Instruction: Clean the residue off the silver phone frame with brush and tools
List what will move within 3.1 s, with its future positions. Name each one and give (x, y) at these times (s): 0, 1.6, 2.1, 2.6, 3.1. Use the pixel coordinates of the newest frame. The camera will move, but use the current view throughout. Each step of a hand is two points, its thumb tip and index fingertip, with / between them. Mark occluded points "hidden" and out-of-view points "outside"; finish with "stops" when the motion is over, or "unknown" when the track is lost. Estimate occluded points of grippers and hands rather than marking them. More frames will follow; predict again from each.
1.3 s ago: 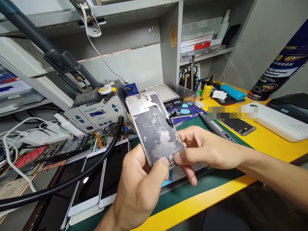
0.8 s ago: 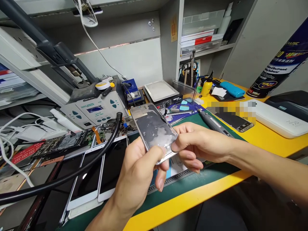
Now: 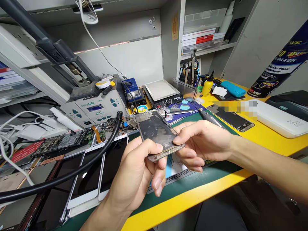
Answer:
silver phone frame: (158, 133) (159, 148) (161, 150) (163, 152) (160, 154)
right hand: (176, 143)/(186, 148) (180, 133)/(189, 131) (185, 100)/(187, 106) (169, 106)/(170, 105) (173, 105)/(174, 104)

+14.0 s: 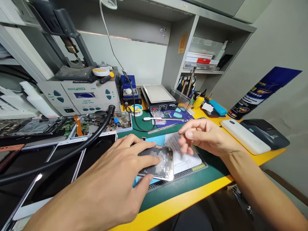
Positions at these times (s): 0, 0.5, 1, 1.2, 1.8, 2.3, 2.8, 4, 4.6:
small metal scraper blade: (184, 134) (174, 136) (168, 151) (168, 153) (167, 154) (168, 154) (168, 154) (167, 155) (170, 153)
left hand: (151, 171)/(164, 165) (147, 174)/(162, 163) (144, 173)/(164, 161) (142, 173)/(161, 160) (141, 175)/(160, 160) (141, 175)/(160, 160) (139, 177)/(158, 162) stops
right hand: (187, 134)/(180, 133) (177, 137)/(178, 147) (171, 152)/(172, 156) (171, 151)/(169, 155) (171, 152)/(168, 156) (171, 151)/(170, 158) (172, 152)/(170, 157) (173, 153)/(169, 158) (175, 152)/(172, 157)

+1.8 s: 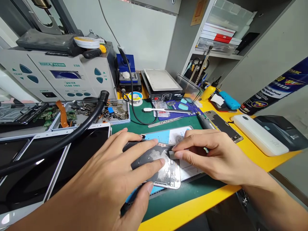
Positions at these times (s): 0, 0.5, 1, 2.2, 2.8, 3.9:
right hand: (179, 153)/(174, 159) (180, 153)/(177, 160) (180, 155)/(177, 160) (181, 155)/(176, 161) (183, 154)/(180, 160) (183, 151)/(181, 157)

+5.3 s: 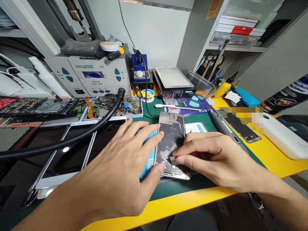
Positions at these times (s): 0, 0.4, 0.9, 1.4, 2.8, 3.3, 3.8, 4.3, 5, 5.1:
small metal scraper blade: (173, 160) (172, 160) (173, 161) (175, 161) (176, 162) (177, 162) (175, 162) (175, 163) (178, 163) (179, 162)
right hand: (181, 161)/(177, 168) (179, 160)/(174, 165) (180, 163)/(175, 167) (182, 163)/(178, 169) (185, 164)/(177, 165) (187, 166)/(178, 165) (185, 166)/(177, 166) (185, 167)/(178, 167) (188, 167)/(180, 169) (189, 164)/(183, 167)

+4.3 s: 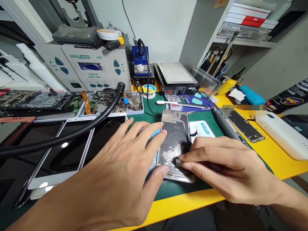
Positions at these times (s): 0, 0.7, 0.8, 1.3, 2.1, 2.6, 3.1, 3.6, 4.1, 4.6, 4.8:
silver phone frame: (176, 145) (176, 145) (176, 145) (178, 146) (181, 141) (183, 146) (182, 152) (178, 155) (180, 155) (177, 154) (176, 154)
small metal scraper blade: (179, 163) (182, 163) (184, 163) (214, 117) (205, 118) (220, 98) (171, 143) (162, 147) stops
left hand: (160, 165)/(167, 135) (157, 165)/(167, 136) (157, 165)/(166, 136) (179, 170)/(167, 141) (180, 170)/(170, 138) (169, 170)/(168, 142) (160, 175)/(162, 138) (157, 174)/(161, 137) (159, 175)/(157, 136) (160, 174)/(157, 137) (161, 174)/(157, 137)
right hand: (190, 168)/(182, 168) (193, 168)/(184, 170) (194, 165)/(188, 168) (219, 119)/(219, 118) (215, 118)/(209, 118) (225, 97)/(217, 102) (177, 146)/(171, 142) (167, 148)/(162, 147) (167, 147)/(161, 150) stops

